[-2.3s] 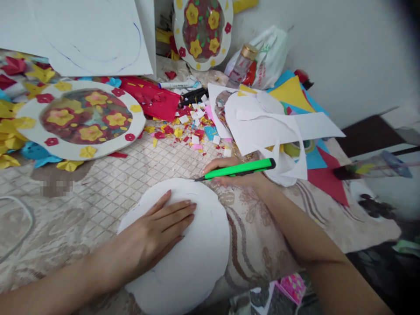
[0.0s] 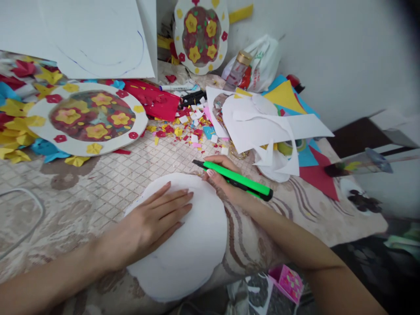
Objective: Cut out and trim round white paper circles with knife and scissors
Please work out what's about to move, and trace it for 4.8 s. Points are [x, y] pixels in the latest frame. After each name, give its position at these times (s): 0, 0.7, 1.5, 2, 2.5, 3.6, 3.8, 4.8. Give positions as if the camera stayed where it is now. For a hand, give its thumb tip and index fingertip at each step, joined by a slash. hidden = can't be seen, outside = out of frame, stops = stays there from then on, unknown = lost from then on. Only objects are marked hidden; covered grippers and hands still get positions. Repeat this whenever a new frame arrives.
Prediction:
green and black utility knife: [235, 179] [235, 174] [239, 183] [254, 174] [243, 205] [240, 220] [241, 222] [248, 218]
round white paper cutout: [176, 237] [175, 236] [176, 236] [127, 250] [147, 219] [153, 215] stops
left hand: [178, 220]/[194, 208] [180, 285]/[215, 250] [159, 210]/[141, 198] [168, 180]/[173, 179] [184, 205]/[193, 181] [190, 213]/[206, 191] [190, 213]/[206, 192] [192, 217]/[206, 192]
right hand: [209, 170]/[204, 163] [210, 170]/[206, 163] [217, 181]/[210, 174] [237, 184]/[224, 174] [226, 229]/[208, 219] [215, 248]/[201, 241] [215, 248]/[201, 244] [221, 239]/[208, 237]

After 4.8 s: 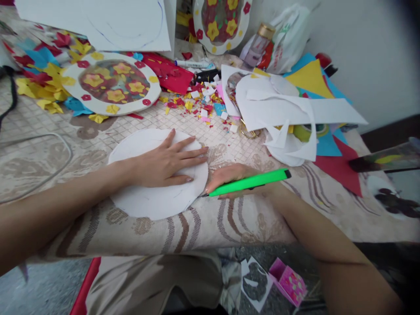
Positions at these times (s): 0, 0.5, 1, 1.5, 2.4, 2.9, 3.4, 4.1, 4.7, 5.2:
green and black utility knife: [248, 183] [243, 185] [242, 188] [249, 182] [243, 184] [244, 185] [249, 169] [241, 171] [232, 177] [233, 183]
round white paper cutout: [158, 173] [158, 174] [158, 173] [158, 173] [158, 173] [157, 174] [141, 163] [130, 177] [136, 191] [136, 192]
left hand: [192, 180]/[209, 162] [192, 179]/[207, 161] [193, 180]/[207, 161] [193, 179]/[207, 160] [193, 180]/[208, 161] [193, 180]/[209, 161] [187, 153]/[192, 133] [170, 160]/[167, 133] [171, 164]/[159, 139] [172, 165]/[160, 141]
right hand: [218, 200]/[206, 197] [213, 203]/[201, 198] [210, 203]/[199, 201] [219, 202]/[206, 194] [214, 204]/[201, 198] [214, 203]/[202, 199] [219, 181]/[208, 172] [210, 169]/[206, 159] [204, 173]/[198, 161] [208, 174]/[200, 169]

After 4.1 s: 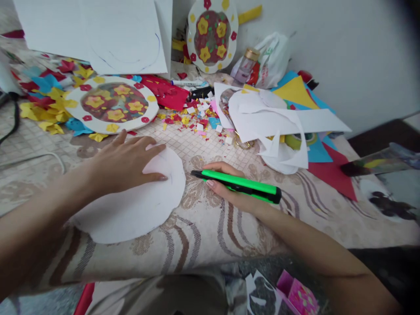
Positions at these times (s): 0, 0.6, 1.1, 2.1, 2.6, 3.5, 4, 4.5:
green and black utility knife: [238, 184] [229, 190] [231, 196] [227, 194] [229, 192] [238, 178] [246, 166] [279, 155]
round white paper cutout: [129, 194] [135, 208] [135, 209] [134, 209] [135, 207] [134, 208] [124, 208] [181, 133]
left hand: [169, 175]/[165, 148] [169, 179]/[157, 154] [170, 179]/[159, 156] [170, 178]/[159, 156] [170, 178]/[160, 155] [166, 179]/[168, 152] [158, 158]/[152, 145] [168, 185]/[176, 183]
right hand: [208, 183]/[203, 173] [203, 187]/[196, 175] [206, 188]/[198, 183] [202, 187]/[194, 180] [203, 185]/[196, 177] [210, 175]/[206, 170] [223, 161]/[218, 157] [257, 138]/[254, 136]

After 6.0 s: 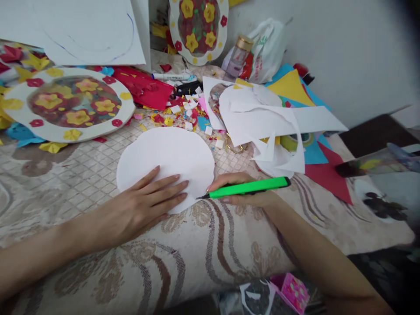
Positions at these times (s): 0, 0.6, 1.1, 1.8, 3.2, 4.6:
green and black utility knife: hidden [245, 188] [246, 186] [255, 177] [252, 220] [247, 233]
left hand: [167, 211]/[192, 200] [169, 213]/[192, 199] [168, 211]/[189, 199] [164, 212]/[184, 192] [166, 218]/[186, 201] [165, 217]/[186, 202]

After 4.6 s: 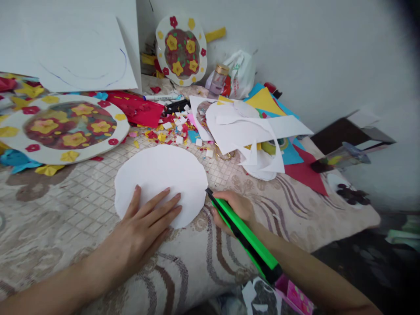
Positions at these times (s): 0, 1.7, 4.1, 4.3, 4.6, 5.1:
round white paper cutout: [161, 187] [162, 186] [166, 196] [167, 199] [165, 203] [166, 203]
left hand: [166, 227]/[184, 210] [164, 226]/[181, 211] [130, 167]/[137, 168] [131, 165]/[139, 166] [139, 173]/[142, 167] [137, 171]/[138, 168]

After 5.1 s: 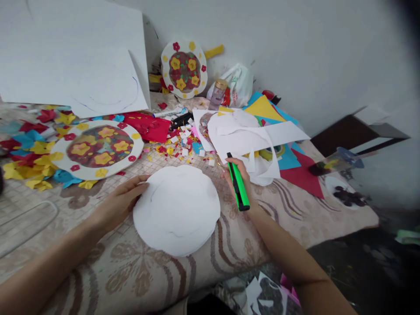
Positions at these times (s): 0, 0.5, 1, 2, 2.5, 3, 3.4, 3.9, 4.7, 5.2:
green and black utility knife: hidden [236, 184] [219, 202] [233, 190] [239, 184] [225, 196] [214, 198] [223, 186] stops
round white paper cutout: [177, 209] [179, 207] [164, 247] [163, 248] [163, 247] [164, 250] [167, 250] [165, 244] stops
left hand: [154, 185]/[153, 180] [153, 184]/[152, 180] [159, 193]/[160, 183] [154, 192]/[157, 185] [156, 196]/[160, 184] [176, 253]/[196, 226] [179, 252]/[196, 225] [179, 246]/[194, 220] [155, 197]/[150, 186] [145, 193]/[151, 188]

